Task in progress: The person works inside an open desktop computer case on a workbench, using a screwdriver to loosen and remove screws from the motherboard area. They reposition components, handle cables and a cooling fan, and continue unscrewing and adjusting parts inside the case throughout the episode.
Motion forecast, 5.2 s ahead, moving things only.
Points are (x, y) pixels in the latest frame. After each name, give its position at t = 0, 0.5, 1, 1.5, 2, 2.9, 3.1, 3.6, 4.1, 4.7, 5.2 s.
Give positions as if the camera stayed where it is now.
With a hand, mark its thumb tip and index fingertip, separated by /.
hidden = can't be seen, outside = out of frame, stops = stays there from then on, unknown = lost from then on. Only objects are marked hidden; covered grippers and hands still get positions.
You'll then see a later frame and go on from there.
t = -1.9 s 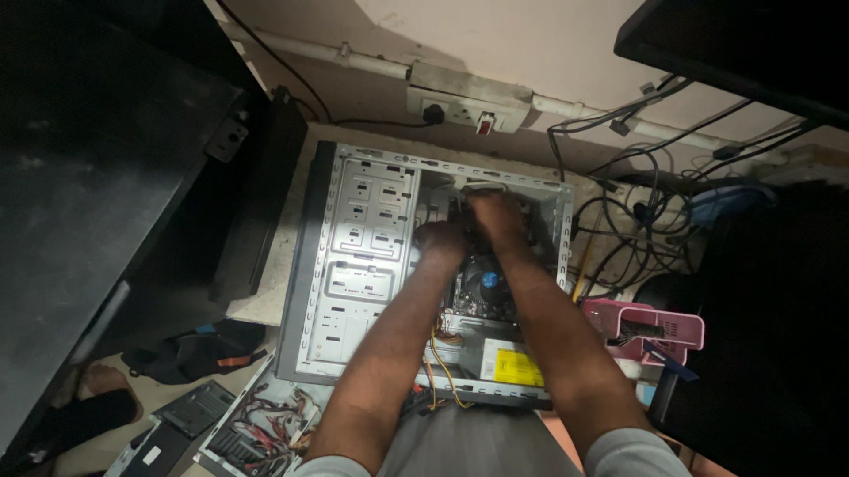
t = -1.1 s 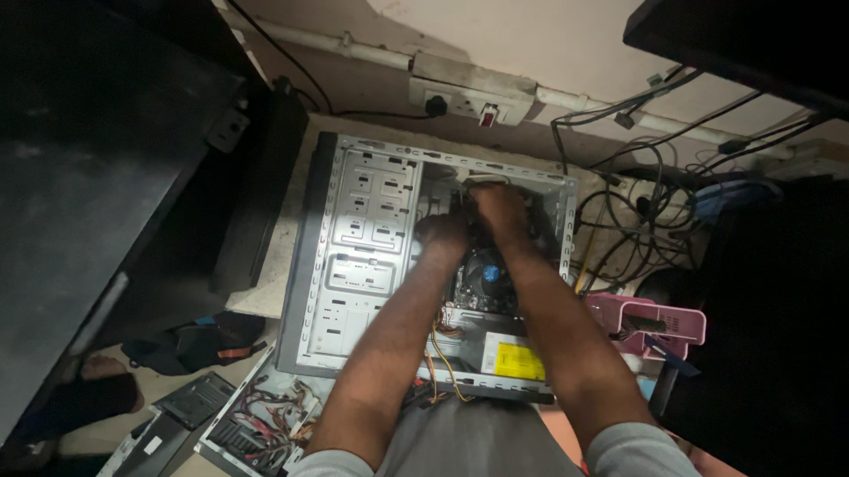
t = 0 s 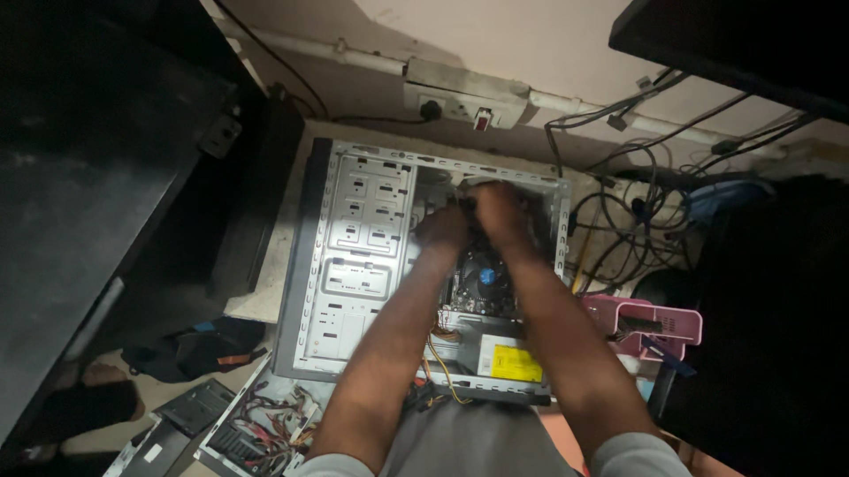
white cable with black connector: (483, 179) (475, 187) (466, 189) (460, 182) (455, 183) (490, 186) (490, 188) (498, 186) (510, 191) (512, 201) (520, 230)
left hand: (466, 224)/(457, 221) (485, 248)/(484, 242) (476, 252)/(479, 236) (464, 239)/(469, 220) (458, 242)/(455, 228) (457, 225)/(458, 203) (451, 235)/(449, 200) (435, 240)/(447, 204) (453, 250)/(452, 216) (456, 267)/(454, 240) (457, 282)/(452, 253)
right hand: (472, 197)/(460, 189) (490, 239)/(482, 230) (487, 239)/(489, 228) (470, 227)/(466, 217) (461, 232)/(458, 226) (500, 236)/(500, 227) (503, 236)/(499, 229) (515, 229)/(514, 217) (531, 230)/(529, 216) (541, 252)/(530, 245) (544, 297)/(541, 289)

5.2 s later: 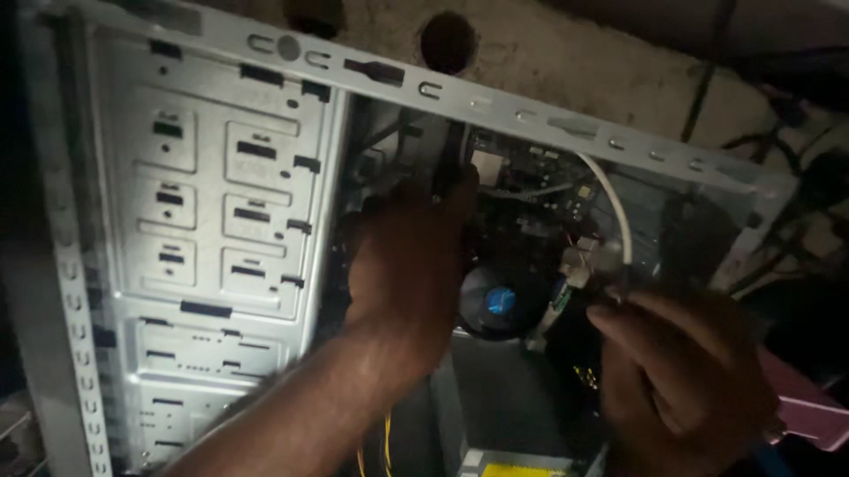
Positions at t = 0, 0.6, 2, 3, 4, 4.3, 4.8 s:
white cable with black connector: (600, 179) (611, 189) (627, 182) (617, 169) (524, 104) (515, 108) (517, 104)
left hand: (459, 237)/(458, 182) (443, 245)/(468, 172) (456, 243)/(447, 192) (555, 292)/(579, 263) (502, 144)/(514, 110) (501, 125)/(511, 107) (487, 123)/(498, 115)
right hand: (608, 320)/(610, 314) (627, 322)/(647, 305) (713, 350)/(719, 335) (627, 288)/(643, 280) (604, 260)/(652, 255) (656, 357)/(673, 346) (500, 405)/(510, 395)

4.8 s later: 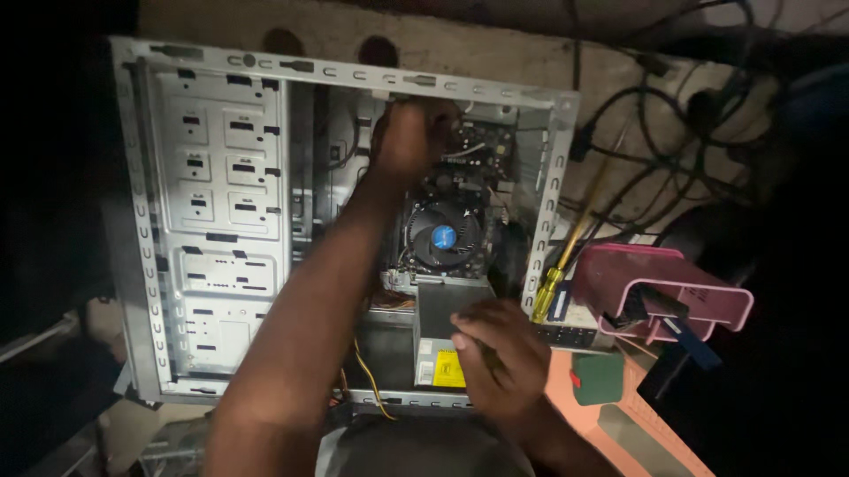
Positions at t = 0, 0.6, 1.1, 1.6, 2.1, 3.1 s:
white cable with black connector: (464, 106) (463, 90) (467, 69) (470, 67) (461, 70) (447, 75)
left hand: (443, 126)/(451, 117) (458, 125)/(461, 100) (458, 103)/(464, 90) (463, 99)/(464, 87) (453, 103)/(461, 83) (432, 111)/(438, 98)
right hand: (460, 334)/(464, 322) (458, 293)/(459, 284) (460, 275)/(462, 268) (462, 271)/(462, 264) (455, 274)/(457, 267) (443, 283)/(446, 276)

